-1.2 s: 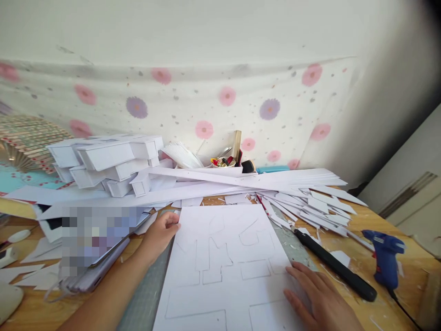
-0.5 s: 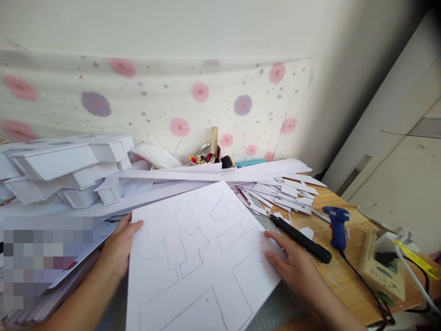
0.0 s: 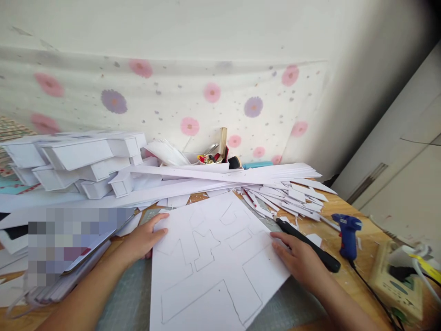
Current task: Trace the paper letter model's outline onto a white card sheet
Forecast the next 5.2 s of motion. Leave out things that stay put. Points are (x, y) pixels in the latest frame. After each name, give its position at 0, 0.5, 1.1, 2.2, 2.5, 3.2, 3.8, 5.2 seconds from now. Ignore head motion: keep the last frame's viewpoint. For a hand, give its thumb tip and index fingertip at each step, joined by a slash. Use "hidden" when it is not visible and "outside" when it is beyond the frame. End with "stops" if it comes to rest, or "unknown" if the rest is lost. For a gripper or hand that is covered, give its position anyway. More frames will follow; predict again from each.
white card sheet with traced outlines: (210, 265) (214, 259) (204, 251) stops
black utility knife: (310, 245) (310, 245) (295, 232) (291, 245) (292, 259) (273, 269) (272, 271) (268, 287)
left hand: (169, 230)/(167, 217) (167, 228)/(166, 216) (177, 228)/(175, 215) outside/(255, 320) (246, 324)/(252, 310) (249, 327)/(255, 311) (248, 327)/(252, 312) (248, 324)/(252, 306)
right hand: (274, 243)/(270, 235) (270, 234)/(266, 225) (296, 233)/(292, 224) (293, 246)/(285, 234) (268, 256)/(266, 235) (253, 263)/(248, 249) (252, 267)/(246, 250) (260, 283)/(248, 259)

